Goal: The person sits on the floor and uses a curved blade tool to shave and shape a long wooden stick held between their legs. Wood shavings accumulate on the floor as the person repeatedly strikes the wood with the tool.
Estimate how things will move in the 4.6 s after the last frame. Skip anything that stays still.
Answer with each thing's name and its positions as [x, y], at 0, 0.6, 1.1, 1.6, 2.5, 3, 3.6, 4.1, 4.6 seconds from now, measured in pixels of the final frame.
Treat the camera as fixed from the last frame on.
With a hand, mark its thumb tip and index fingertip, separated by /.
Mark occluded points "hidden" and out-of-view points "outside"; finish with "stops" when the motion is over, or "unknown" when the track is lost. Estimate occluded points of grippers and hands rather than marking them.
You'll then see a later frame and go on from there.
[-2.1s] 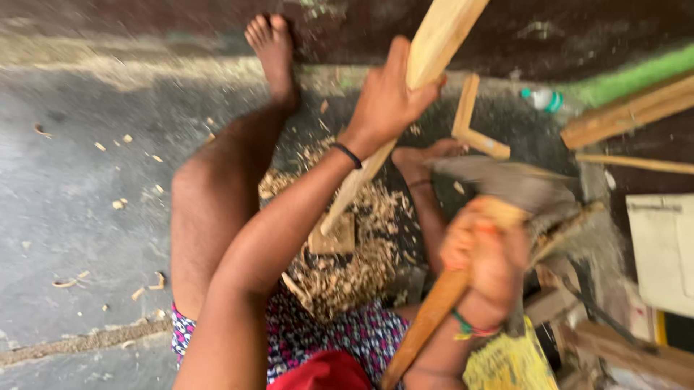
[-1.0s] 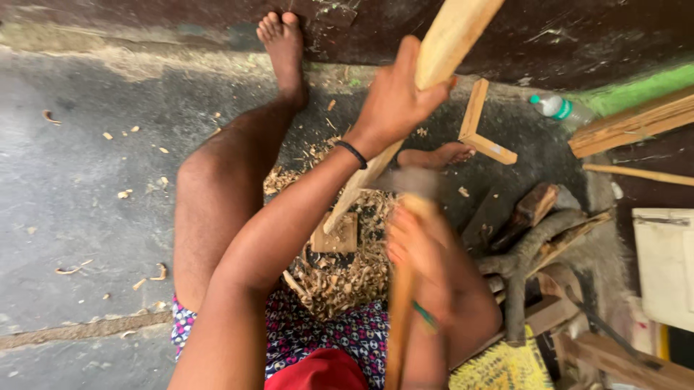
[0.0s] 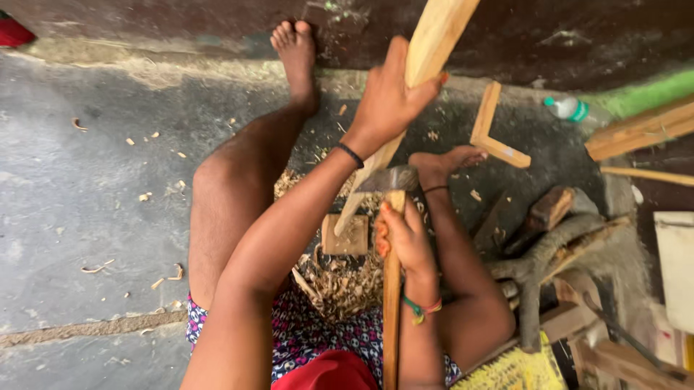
long tapered wooden stick: [402, 115] [398, 123] [392, 133] [389, 127] [401, 136] [411, 139] [387, 135] [393, 139] [386, 131]
wooden-handled adze: [393, 260] [388, 265] [476, 276] [385, 273] [400, 283] [388, 282] [502, 288] [374, 303] [412, 279]
left hand: [436, 82]/[408, 61] [434, 78]/[402, 59] [439, 86]/[411, 65] [428, 88]/[400, 67] [445, 103]/[418, 77] [447, 102]/[425, 69] [435, 88]/[409, 64] [433, 96]/[405, 71] [432, 86]/[405, 64]
right hand: [384, 211]/[383, 216] [377, 208]/[376, 217] [495, 251]/[480, 230] [373, 217]/[372, 218] [392, 229]/[390, 232] [376, 238]/[375, 238] [533, 279]/[515, 247] [361, 239]/[361, 248] [414, 229]/[412, 232]

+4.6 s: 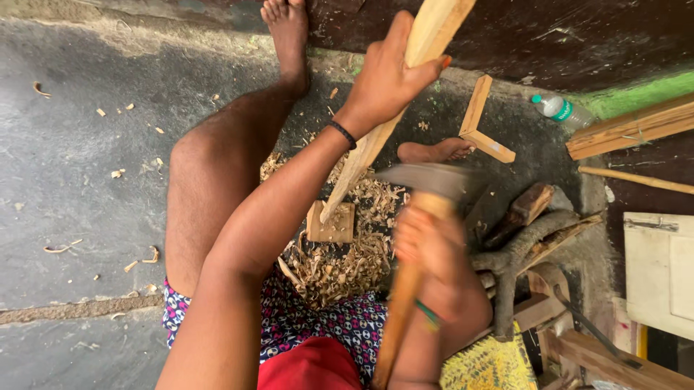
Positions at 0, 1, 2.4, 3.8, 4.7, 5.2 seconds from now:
long tapered wooden stick: [393, 110] [404, 92] [402, 113] [390, 109] [394, 113] [397, 104]
wooden-handled adze: [412, 262] [369, 266] [492, 287] [491, 278] [523, 290] [395, 260]
left hand: [443, 64]/[415, 39] [443, 75]/[432, 43] [447, 87]/[453, 60] [443, 75]/[430, 59] [450, 76]/[432, 65] [440, 80]/[426, 68]
right hand: [417, 213]/[413, 215] [361, 218]/[358, 215] [532, 272]/[508, 242] [506, 256]/[490, 230] [541, 275]/[526, 254] [389, 207]/[385, 211]

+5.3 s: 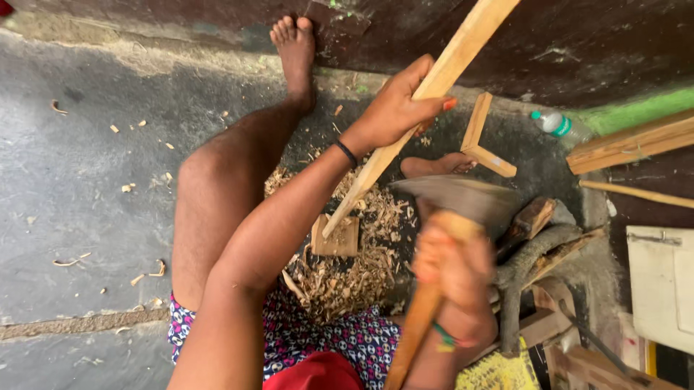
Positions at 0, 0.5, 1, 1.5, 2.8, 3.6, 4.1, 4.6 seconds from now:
long tapered wooden stick: [416, 115] [389, 118] [394, 129] [398, 123] [403, 129] [376, 115] [368, 109] [373, 100]
wooden-handled adze: [436, 273] [361, 282] [514, 294] [380, 275] [397, 277] [415, 262] [434, 231] [399, 222]
left hand: [451, 98]/[437, 84] [437, 96]/[433, 71] [447, 92]/[432, 82] [443, 91]/[441, 70] [444, 98]/[434, 79] [419, 59]/[412, 47] [409, 46]/[402, 31] [412, 40]/[405, 20]
right hand: [440, 234]/[435, 225] [347, 230]/[346, 231] [540, 278]/[525, 250] [379, 219]/[377, 227] [394, 227]/[390, 225] [415, 218]/[410, 219] [434, 187]/[428, 183] [382, 170]/[378, 175]

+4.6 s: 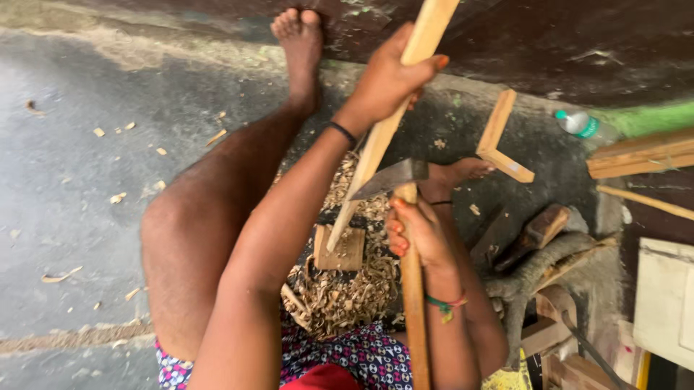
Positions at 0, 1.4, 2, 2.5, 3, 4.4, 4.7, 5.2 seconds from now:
long tapered wooden stick: [388, 122] [385, 134] [372, 147] [378, 151] [365, 164] [402, 109] [403, 122] [399, 131]
wooden-handled adze: [411, 260] [440, 264] [378, 331] [379, 322] [370, 340] [379, 281] [376, 288] [376, 293]
small square wooden block: [338, 248] [338, 248] [338, 248] [347, 249] [344, 241] [350, 227] stops
left hand: [439, 56]/[433, 29] [440, 67]/[433, 43] [417, 63]/[410, 75] [418, 70]/[412, 73] [398, 77]/[394, 90] [450, 44]/[442, 23] [467, 47]/[457, 18] [468, 48]/[446, 46]
right hand: [395, 200]/[390, 204] [431, 212]/[420, 214] [360, 276]/[361, 282] [366, 267]/[365, 271] [360, 281]/[357, 287] [364, 238]/[365, 239] [359, 232]/[361, 236] [361, 247]/[362, 250]

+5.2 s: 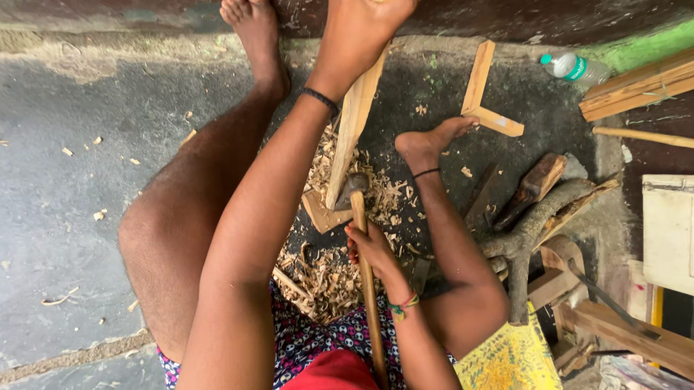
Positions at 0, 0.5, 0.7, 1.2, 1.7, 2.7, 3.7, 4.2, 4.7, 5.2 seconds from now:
long tapered wooden stick: [357, 100] [360, 92] [363, 85] [354, 87] [355, 88] [355, 93] [350, 84] [352, 98] [354, 97] [348, 99]
wooden-handled adze: [367, 269] [364, 268] [371, 263] [445, 225] [488, 211] [437, 222] [422, 220] [416, 228] [528, 213] [412, 225]
left hand: outside [411, 1]/[392, 2] [407, 1]/outside [394, 0]/outside [396, 8]/[388, 6] [393, 7]/outside [389, 3]/outside [393, 3]/[380, 7] [394, 4]/[382, 3] [380, 29]/[364, 3]
right hand: [346, 226]/[348, 229] [350, 260]/[356, 252] [358, 264]/[360, 257] [424, 248]/[425, 230] [464, 243]/[464, 221] [414, 242]/[413, 231] [409, 226]/[408, 221] [405, 246]/[399, 238] [499, 245]/[493, 220] [403, 227]/[398, 222]

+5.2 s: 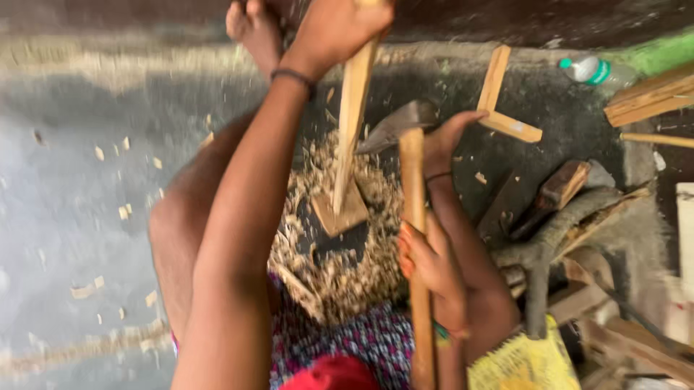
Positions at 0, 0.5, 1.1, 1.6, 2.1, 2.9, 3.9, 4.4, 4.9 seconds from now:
long tapered wooden stick: [354, 102] [355, 105] [356, 100] [362, 98] [364, 101] [366, 101] [367, 84] stops
wooden-handled adze: [415, 227] [449, 229] [532, 229] [384, 259] [464, 227] [431, 229] [388, 245] [471, 224] [467, 210]
left hand: [384, 34]/[370, 10] [394, 15]/outside [395, 6]/outside [403, 8]/outside [412, 3]/outside [410, 3]/outside outside stops
right hand: [406, 229]/[401, 224] [439, 244]/[436, 229] [499, 260]/[492, 233] [373, 257]/[374, 259] [439, 247]/[436, 235] [416, 251]/[414, 235] [377, 252]/[377, 245] [448, 247]/[449, 227] [447, 237]/[453, 218]

